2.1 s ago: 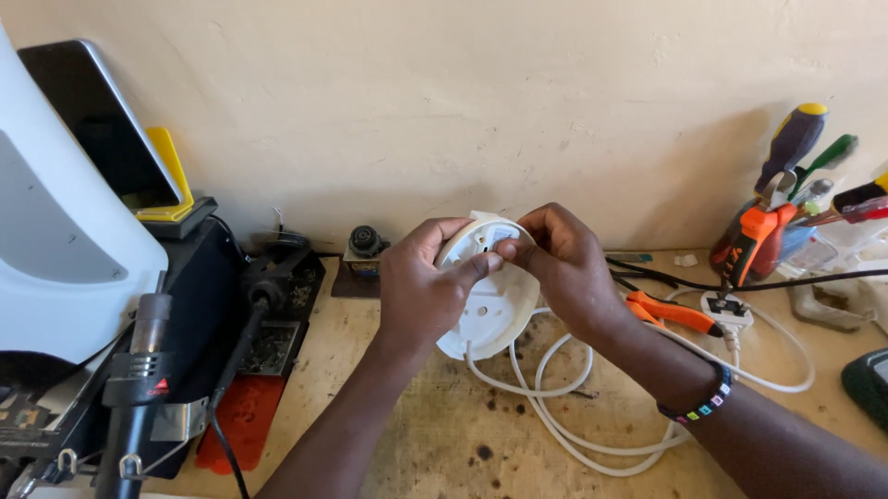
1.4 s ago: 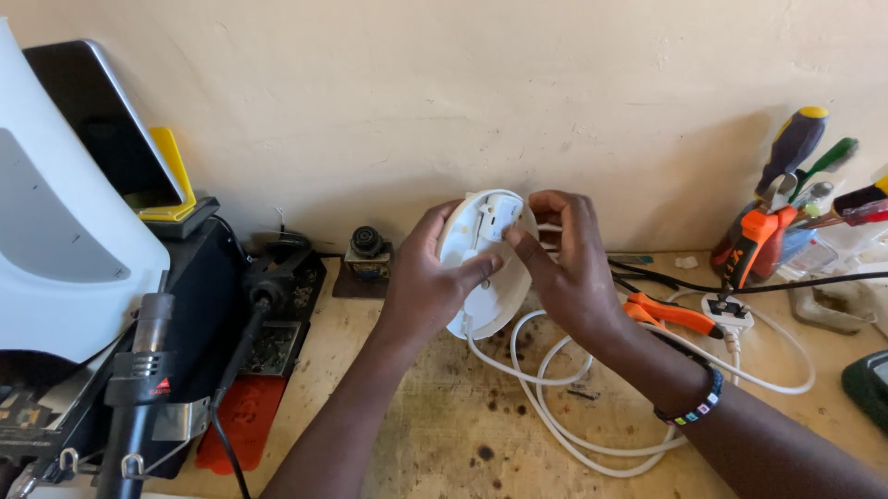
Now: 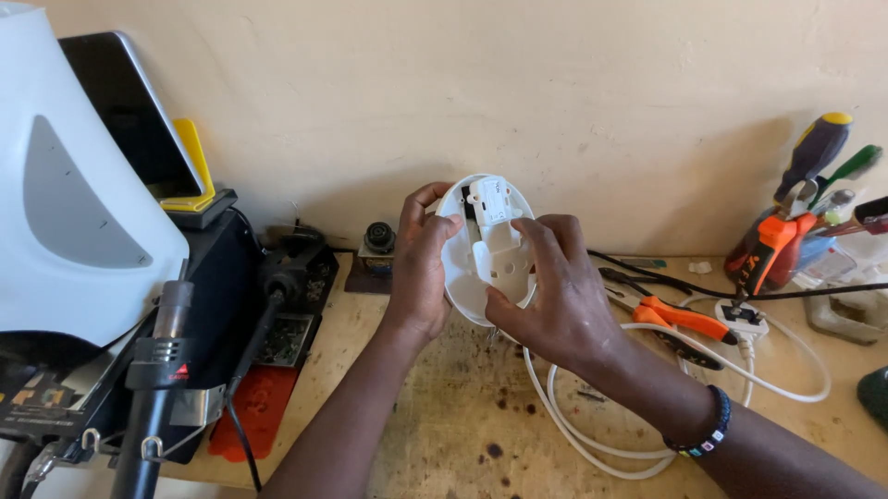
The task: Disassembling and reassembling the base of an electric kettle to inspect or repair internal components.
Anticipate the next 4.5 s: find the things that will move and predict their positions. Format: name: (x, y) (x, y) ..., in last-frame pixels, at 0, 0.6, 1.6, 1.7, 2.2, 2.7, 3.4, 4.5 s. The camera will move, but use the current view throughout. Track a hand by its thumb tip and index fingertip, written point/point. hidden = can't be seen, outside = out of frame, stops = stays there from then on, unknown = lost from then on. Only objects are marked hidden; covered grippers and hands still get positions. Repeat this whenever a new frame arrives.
round white kettle base with cord: (486, 251) (487, 250) (487, 256) (484, 258) (479, 270) (480, 268) (481, 263) (494, 269)
white plastic wiring cover: (498, 241) (495, 245) (491, 251) (489, 252) (481, 268) (481, 265) (479, 259) (494, 265)
left hand: (459, 217)/(451, 182) (459, 216)/(459, 169) (497, 219)/(463, 177) (491, 213)/(464, 180) (476, 205)/(461, 202) (475, 215)/(455, 199) (473, 213)/(455, 189) (481, 220)/(466, 193)
right hand: (494, 295)/(518, 220) (487, 294)/(513, 226) (477, 299)/(500, 235) (475, 302)/(500, 238) (470, 317)/(490, 246) (474, 317)/(492, 243) (477, 285)/(510, 227) (489, 289)/(509, 243)

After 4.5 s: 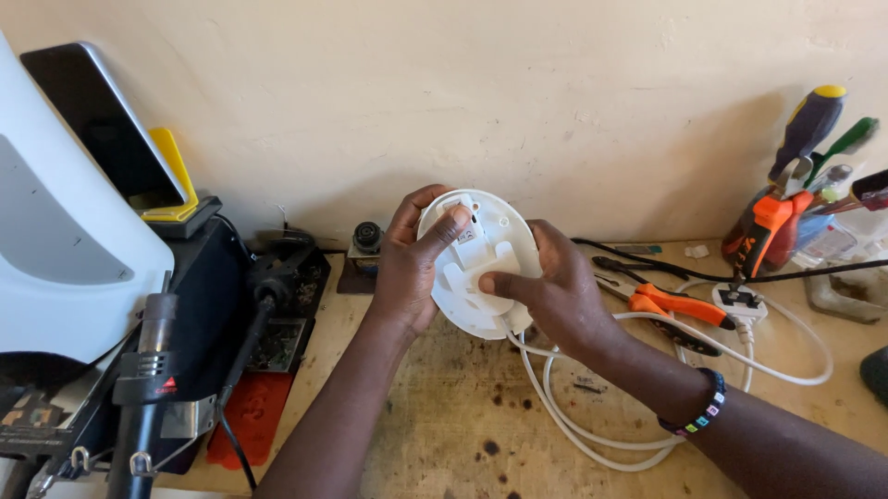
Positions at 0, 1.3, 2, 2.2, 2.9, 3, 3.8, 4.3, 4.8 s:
round white kettle base with cord: (479, 265) (484, 275) (492, 266) (498, 269) (490, 272) (491, 275) (487, 282) stops
white plastic wiring cover: (479, 261) (481, 268) (498, 258) (505, 260) (495, 266) (495, 267) (486, 277) stops
left hand: (463, 215)/(448, 188) (485, 230)/(467, 191) (457, 206)/(477, 183) (468, 210)/(484, 187) (500, 249)/(476, 182) (508, 259)/(481, 184) (502, 240)/(483, 197) (503, 255)/(486, 201) (504, 261)/(485, 198)
right hand: (473, 286)/(493, 238) (512, 230)/(512, 195) (488, 250)/(520, 201) (495, 253)/(523, 207) (499, 252)/(505, 202) (498, 256)/(502, 202) (490, 262)/(497, 216) (500, 232)/(497, 191) (480, 254)/(473, 205)

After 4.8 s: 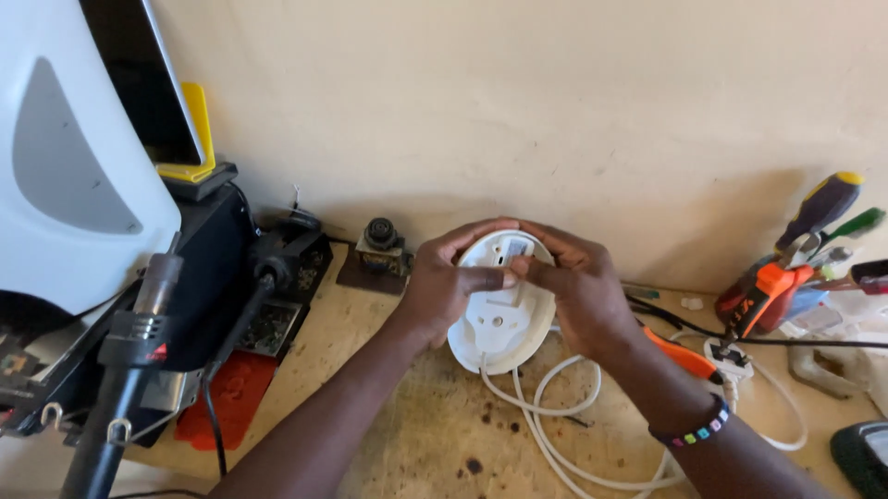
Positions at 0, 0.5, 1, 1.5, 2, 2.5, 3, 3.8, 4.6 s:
round white kettle base with cord: (502, 301) (504, 302) (500, 298) (483, 264) (490, 267) (480, 255) (476, 254) (464, 245) (467, 250)
white plastic wiring cover: (504, 297) (507, 296) (503, 293) (490, 257) (506, 257) (570, 213) (573, 224) (570, 213) (566, 219)
left hand: (521, 282)/(511, 216) (522, 287)/(513, 219) (519, 288)/(511, 224) (466, 209)/(466, 188) (486, 235)/(474, 188) (427, 188)/(458, 180) (428, 185)/(452, 178) (409, 178)/(454, 178) (417, 181)/(475, 181)
right hand: (500, 271)/(500, 221) (510, 272)/(511, 219) (510, 272)/(514, 217) (484, 289)/(519, 238) (505, 302)/(515, 241) (521, 263)/(582, 209) (553, 249)/(549, 215) (537, 287)/(537, 214) (536, 287)/(539, 234)

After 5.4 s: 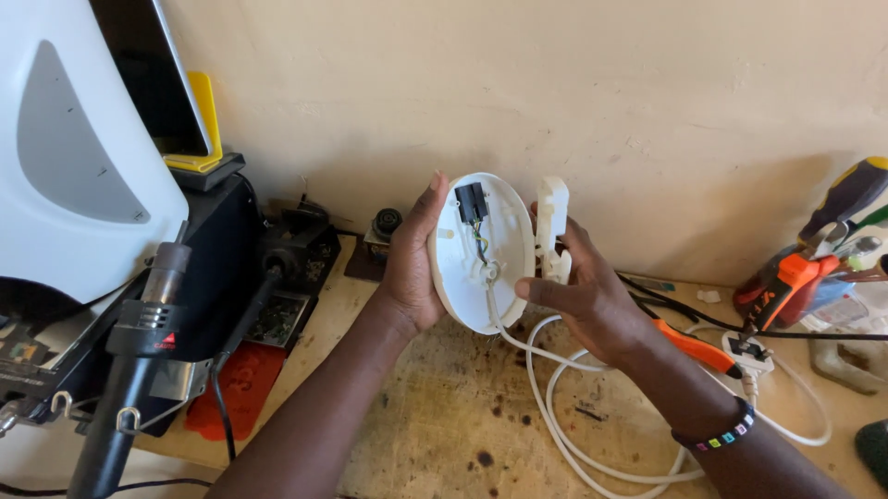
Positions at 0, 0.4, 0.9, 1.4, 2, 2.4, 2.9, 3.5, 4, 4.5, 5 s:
round white kettle base with cord: (484, 254) (482, 257) (493, 272) (495, 332) (519, 315) (539, 289) (507, 285) (511, 284) (511, 285) (512, 285) (508, 270)
white plastic wiring cover: (552, 237) (575, 223) (566, 243) (539, 257) (520, 228) (565, 208) (549, 226) (520, 263) (518, 276) (521, 277) (523, 265)
left hand: (439, 179)/(490, 181) (454, 180)/(492, 185) (481, 197)/(501, 198) (506, 237)/(514, 264) (515, 246)/(529, 259) (528, 268)/(533, 255) (471, 251)/(488, 234) (471, 247)/(489, 242) (474, 244)/(495, 243) (479, 239)/(502, 233) (477, 226)/(502, 202)
right hand: (512, 290)/(529, 208) (531, 279)/(563, 203) (554, 256)/(572, 188) (554, 255)/(572, 211) (540, 247)/(536, 220) (577, 219)/(579, 199) (572, 238)/(570, 207) (550, 266)/(539, 246) (549, 290)/(538, 278) (557, 290)/(539, 275) (554, 282)/(534, 263)

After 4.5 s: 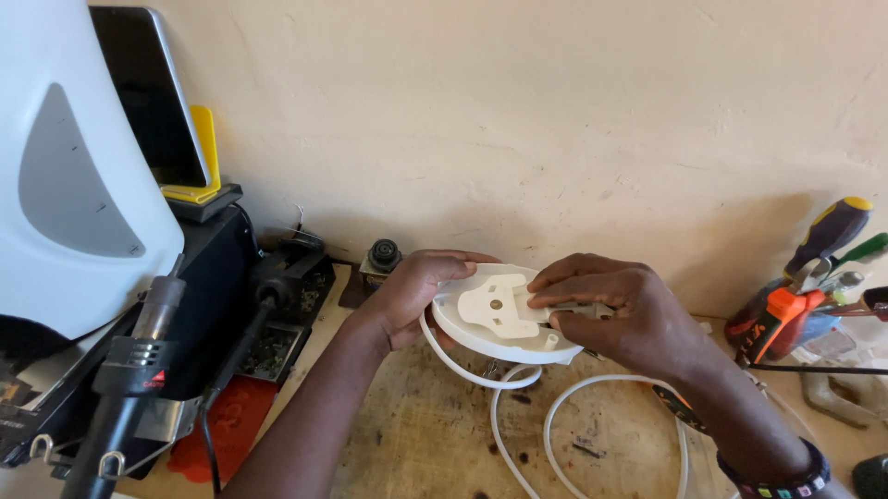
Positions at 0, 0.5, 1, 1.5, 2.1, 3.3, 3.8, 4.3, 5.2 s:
round white kettle base with cord: (508, 313) (504, 299) (504, 308) (508, 300) (507, 298) (504, 301) (508, 284) (510, 289) (503, 301)
white plastic wiring cover: (518, 306) (519, 295) (517, 303) (521, 297) (519, 295) (509, 292) (520, 278) (522, 286) (514, 300)
left hand: (476, 268)/(498, 261) (474, 256)/(497, 232) (476, 260)/(498, 246) (481, 260)/(502, 233) (480, 260)/(504, 229) (513, 317)/(498, 248) (510, 297)/(492, 236) (512, 308)/(498, 242) (501, 316)/(497, 244)
right hand: (553, 320)/(535, 305) (550, 312)/(530, 293) (551, 318)/(518, 303) (553, 306)/(523, 280) (558, 302)/(518, 276) (543, 295)/(512, 295) (573, 262)/(576, 222) (581, 277)/(556, 251) (576, 297)/(542, 275)

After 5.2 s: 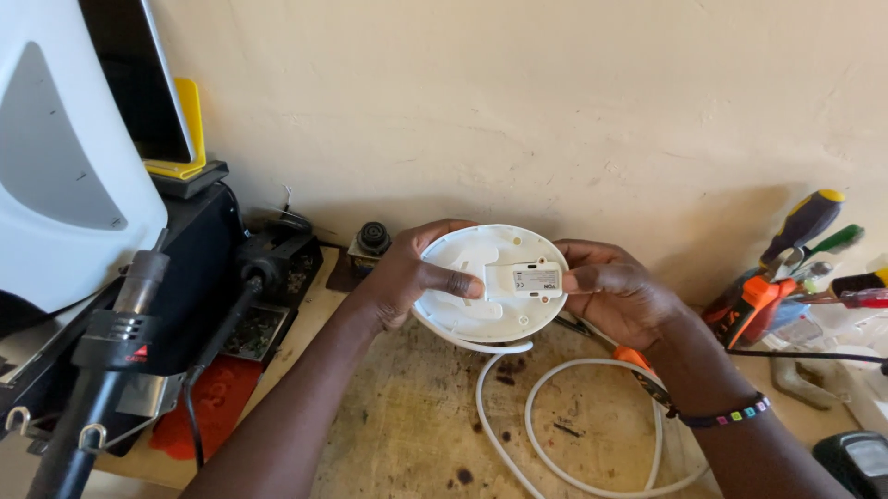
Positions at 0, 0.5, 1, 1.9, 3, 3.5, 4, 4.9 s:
round white kettle base with cord: (490, 284) (485, 283) (479, 286) (477, 293) (475, 291) (483, 301) (489, 277) (505, 303)
white plastic wiring cover: (501, 283) (497, 283) (490, 285) (490, 292) (487, 291) (491, 300) (498, 272) (505, 295)
left hand: (488, 297)/(486, 228) (482, 295)/(483, 230) (490, 299)/(483, 235) (512, 301)/(484, 251) (487, 302)/(472, 263) (493, 298)/(474, 259) (503, 279)/(472, 257) (512, 261)/(507, 222)
right hand: (561, 281)/(529, 259) (552, 282)/(534, 265) (539, 290)/(528, 271) (525, 295)/(502, 272) (507, 300)/(502, 274) (490, 311)/(496, 275) (503, 267)/(517, 220) (511, 269)/(515, 224)

